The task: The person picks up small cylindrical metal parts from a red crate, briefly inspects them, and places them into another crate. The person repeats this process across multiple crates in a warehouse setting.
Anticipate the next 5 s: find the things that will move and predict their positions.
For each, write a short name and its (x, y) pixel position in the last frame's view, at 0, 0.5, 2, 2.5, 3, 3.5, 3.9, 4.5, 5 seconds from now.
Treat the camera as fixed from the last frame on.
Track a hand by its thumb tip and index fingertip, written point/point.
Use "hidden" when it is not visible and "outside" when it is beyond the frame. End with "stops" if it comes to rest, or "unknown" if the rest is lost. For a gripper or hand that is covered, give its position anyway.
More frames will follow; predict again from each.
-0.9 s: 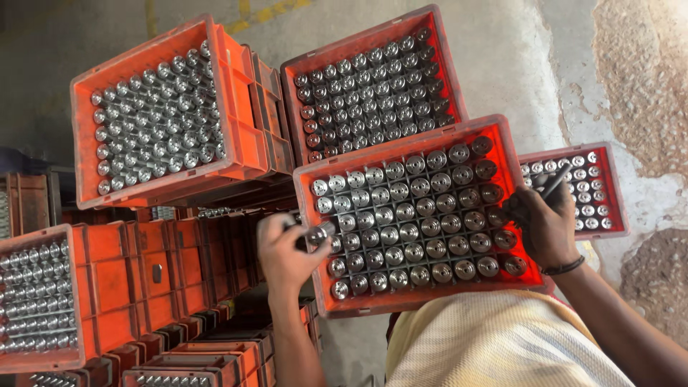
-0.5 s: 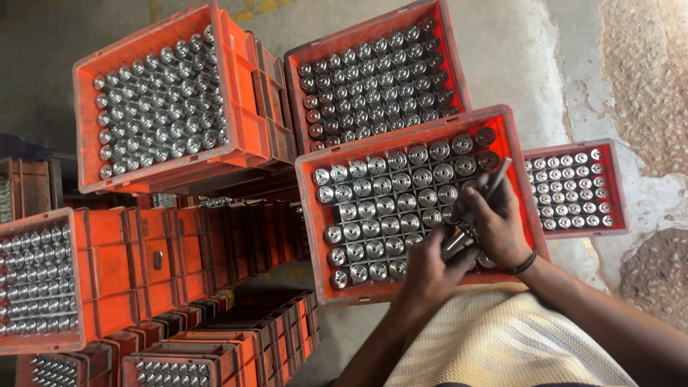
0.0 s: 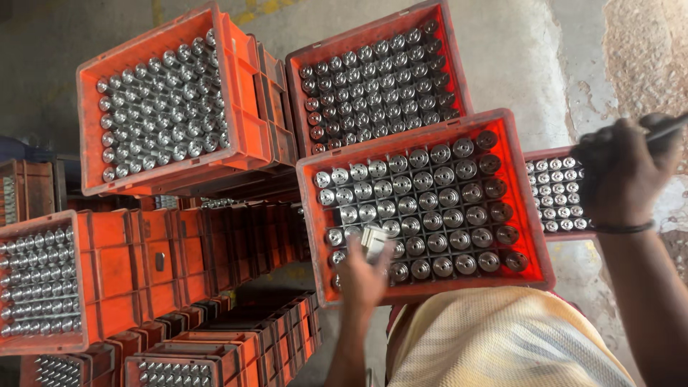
metal gauge rod: (658, 132) (567, 178) (566, 174) (555, 175) (521, 184) (547, 180) (543, 179) (518, 181) (510, 173)
shiny metal cylinder: (373, 243) (329, 214) hidden hidden (331, 218) stops
shiny metal cylinder: (344, 196) (344, 196) (344, 196) (331, 198) (468, 248) (341, 201) (342, 199) stops
shiny metal cylinder: (362, 191) (362, 191) (362, 191) (362, 191) (362, 191) (362, 191) (358, 192) (468, 247) (464, 228)
left hand: (389, 245)/(372, 240) (339, 210)/(319, 199) (338, 210)/(324, 196) (349, 201)/(334, 187) (472, 229)/(475, 231) (350, 207)/(332, 192) (368, 200)/(349, 184) (475, 232)/(475, 232) (479, 234)/(465, 219)
right hand: (616, 125)/(635, 125) (540, 179)/(555, 172) (537, 174)/(550, 170) (524, 177)/(538, 173) (487, 188)/(503, 181) (520, 181)/(533, 180) (516, 185)/(530, 181) (488, 186)/(502, 180) (483, 176)/(497, 171)

